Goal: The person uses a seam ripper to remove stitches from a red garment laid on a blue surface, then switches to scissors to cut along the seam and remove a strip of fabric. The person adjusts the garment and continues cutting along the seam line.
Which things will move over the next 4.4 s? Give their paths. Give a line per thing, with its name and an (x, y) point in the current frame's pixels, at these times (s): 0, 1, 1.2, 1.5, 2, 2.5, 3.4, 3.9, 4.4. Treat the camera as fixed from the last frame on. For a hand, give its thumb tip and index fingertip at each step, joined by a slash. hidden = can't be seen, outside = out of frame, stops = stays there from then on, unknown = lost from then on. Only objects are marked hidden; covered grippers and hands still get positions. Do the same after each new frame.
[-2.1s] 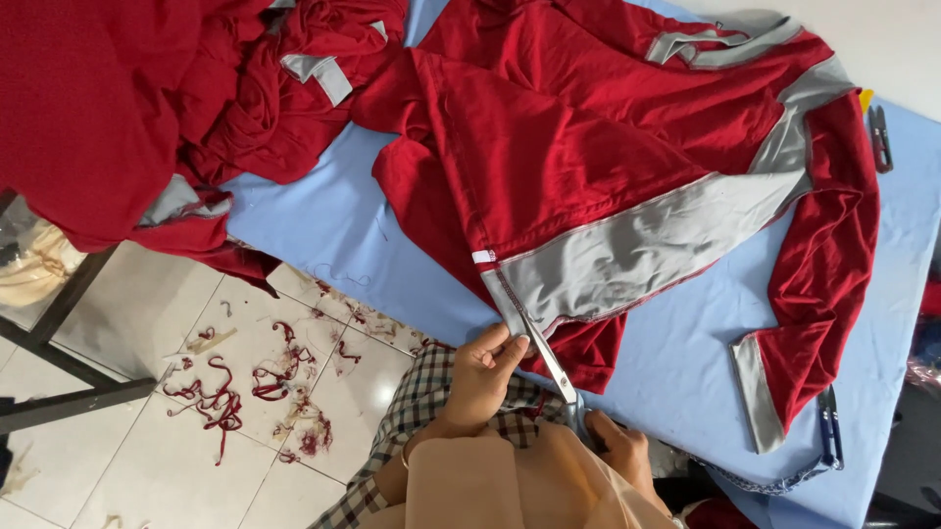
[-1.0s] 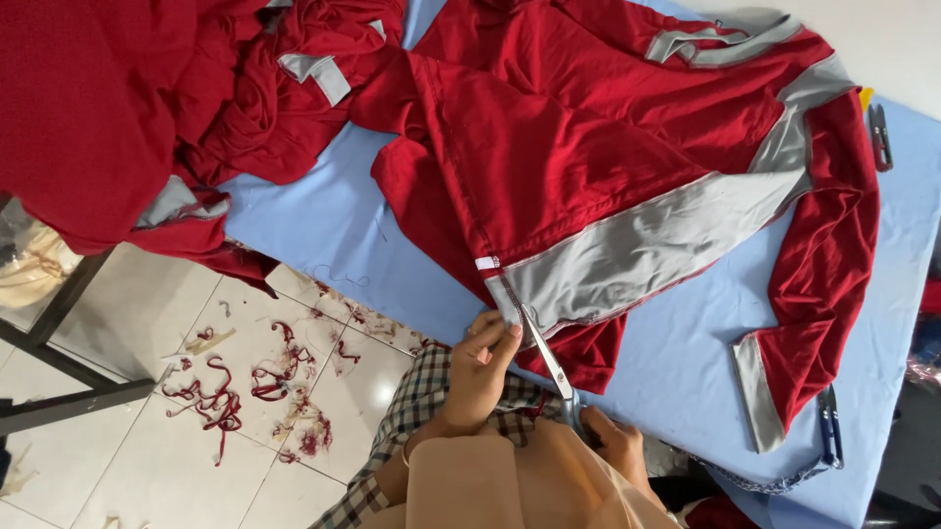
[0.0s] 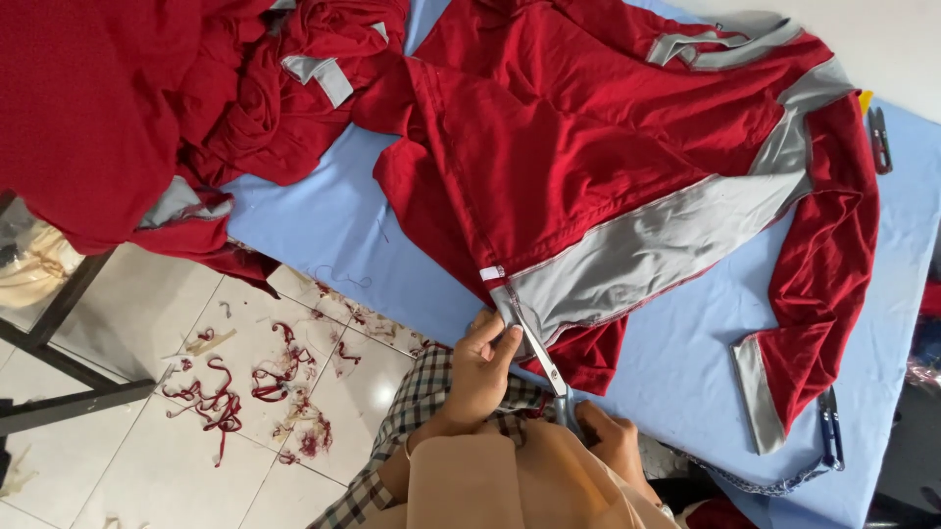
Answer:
blue-handled scissors: (556, 381) (553, 377) (552, 376) (552, 375) (551, 376) (571, 381) (600, 378) (583, 369) (598, 309)
left hand: (516, 329)/(522, 315) (514, 327)/(522, 327) (514, 329)/(523, 324) (513, 328)/(523, 319) (507, 325)/(515, 328) (486, 295)/(479, 277) (374, 284)/(363, 285) (507, 317)/(505, 321) (503, 323)/(491, 287)
right hand: (585, 441)/(580, 439) (577, 433)/(572, 429) (563, 428)/(567, 427) (561, 427)/(570, 432) (561, 428)/(563, 428) (554, 425)/(576, 435) (590, 416)/(609, 429) (573, 410)/(586, 424) (627, 367)/(627, 350)

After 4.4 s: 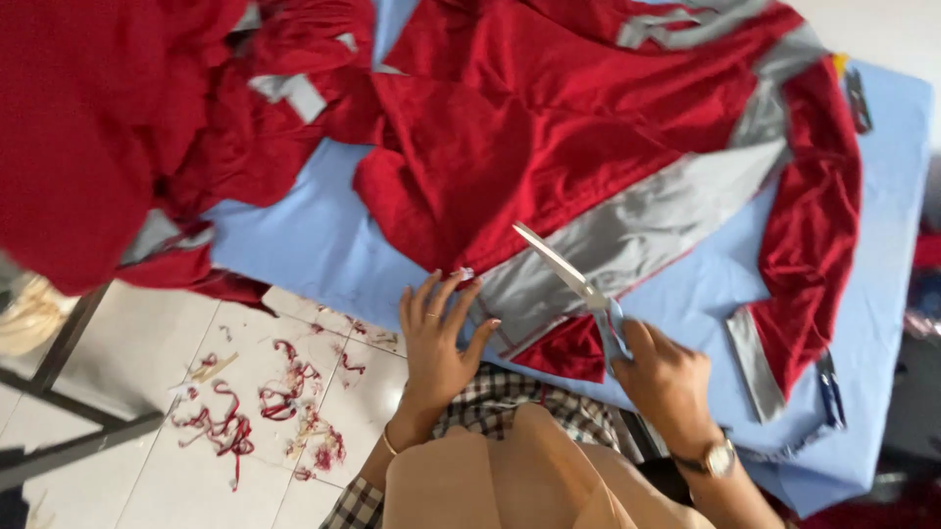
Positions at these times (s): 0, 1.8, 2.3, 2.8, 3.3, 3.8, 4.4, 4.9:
blue-handled scissors: (591, 295) (574, 225) (576, 226) (568, 228) (548, 268) (544, 291) (584, 360) (566, 373)
red and gray long-sleeved shirt: (591, 144) (629, 147) (629, 147) (629, 147) (603, 163) (622, 169) (596, 169) (594, 175)
left hand: (496, 318)/(481, 284) (515, 386)/(529, 363) unknown
right hand: (624, 350)/(623, 334) (612, 251)/(607, 251) (616, 248)/(611, 255) (610, 248)/(602, 255) (538, 325)/(578, 315) (523, 338)/(539, 332) (550, 411)/(582, 414) (554, 443)/(586, 418)

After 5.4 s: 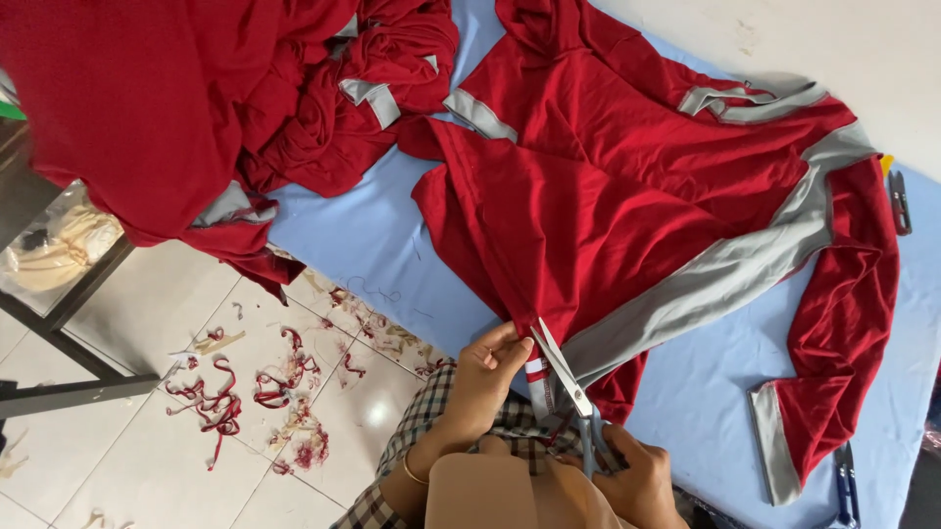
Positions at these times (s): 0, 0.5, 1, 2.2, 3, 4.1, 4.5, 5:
blue-handled scissors: (581, 403) (577, 399) (577, 400) (570, 399) (564, 389) (556, 380) (552, 371) (548, 370)
left hand: (532, 342)/(540, 329) (531, 345)/(540, 321) (533, 348)/(540, 324) (526, 334)/(524, 361) (518, 330)/(534, 328) (512, 333)/(512, 300) (511, 333)/(512, 298) (504, 327)/(515, 305)
right hand: (562, 466)/(594, 450) (558, 459)/(591, 456) (562, 453)/(596, 467) (557, 447)/(592, 463) (548, 439)/(573, 447) (536, 443)/(588, 442) (541, 425)/(578, 433) (529, 442)/(582, 429)

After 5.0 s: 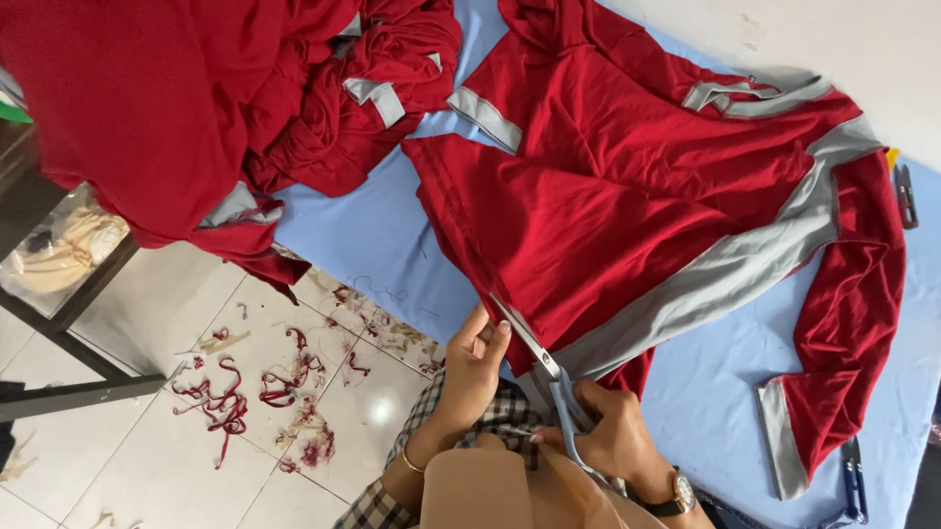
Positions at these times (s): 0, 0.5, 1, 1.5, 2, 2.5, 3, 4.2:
blue-handled scissors: (551, 366) (551, 362) (541, 359) (542, 359) (534, 346) (538, 354) (526, 342) (531, 342)
left hand: (508, 324)/(518, 301) (494, 318)/(510, 330) (496, 321)/(492, 286) (482, 311)/(488, 328) (488, 319)/(486, 282) (476, 309)/(462, 338) (484, 319)/(475, 276) (462, 307)/(483, 295)
right hand: (534, 438)/(586, 425) (543, 417)/(571, 418) (524, 430)/(587, 411) (532, 430)/(586, 416) (522, 419)/(574, 398) (528, 430)/(583, 406) (515, 418)/(568, 391) (525, 405)/(567, 396)

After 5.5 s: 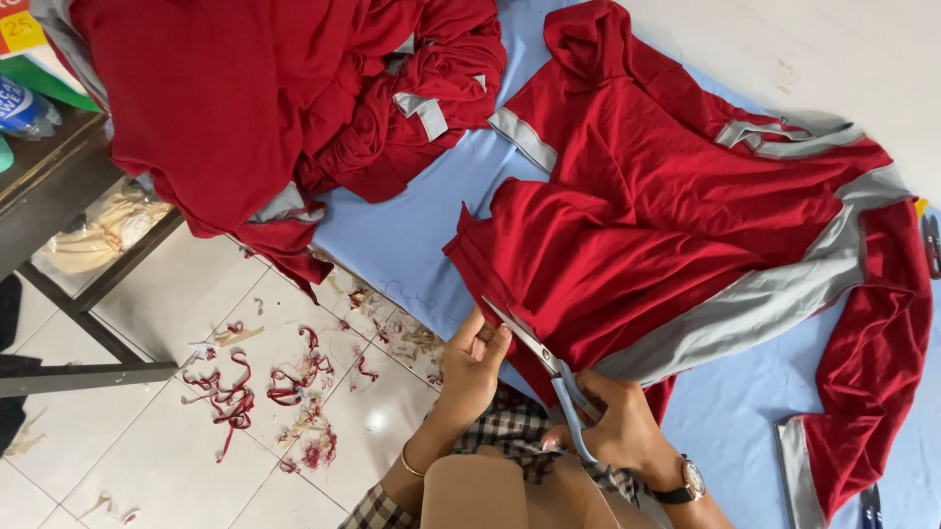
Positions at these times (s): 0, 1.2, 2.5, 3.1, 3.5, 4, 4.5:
blue-handled scissors: (548, 361) (540, 355) (545, 361) (547, 372) (552, 369) (551, 377) (549, 395)
left hand: (507, 329)/(507, 295) (494, 331)/(500, 317) (495, 342)/(503, 342) (493, 340)/(491, 357) (493, 338)/(465, 370) (485, 332)/(471, 368) (479, 320)/(501, 305)
right hand: (544, 442)/(591, 414) (538, 437)/(585, 404) (540, 425)/(576, 414) (542, 451)/(579, 422) (547, 430)/(571, 420) (545, 441)/(576, 435) (543, 463)/(564, 450)

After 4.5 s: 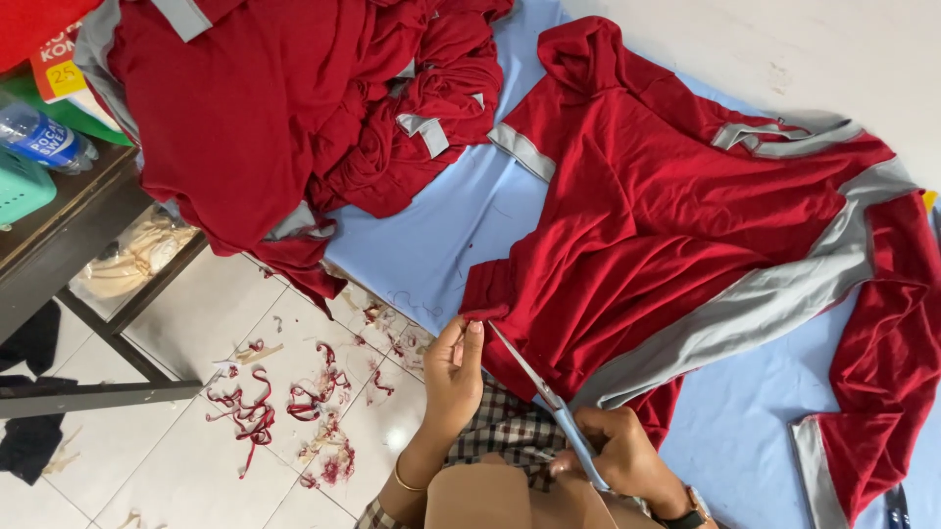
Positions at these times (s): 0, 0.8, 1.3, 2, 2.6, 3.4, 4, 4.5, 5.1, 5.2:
blue-handled scissors: (553, 400) (580, 407) (583, 405) (585, 399) (595, 391) (590, 395) (686, 419) (776, 402) (681, 378) (712, 384)
thin red fabric strip: hidden hidden hidden hidden hidden (507, 358) (358, 341) (227, 342) hidden hidden
left hand: (478, 326)/(500, 311) (480, 311)/(486, 304) (502, 336)/(494, 303) (510, 342)/(508, 312) (514, 355)/(522, 309) (514, 359)/(526, 306) (423, 325)/(430, 319) (200, 311)/(188, 302) (482, 341)/(464, 358) (483, 348)/(463, 361)
right hand: (548, 466)/(570, 454) (601, 467)/(610, 461) (626, 461)/(611, 457) (631, 449)/(610, 449) (669, 426)/(630, 442) (631, 457)/(634, 446) (708, 489)/(682, 479) (714, 433)/(734, 445) (658, 427)/(678, 438) (667, 420)/(683, 426)

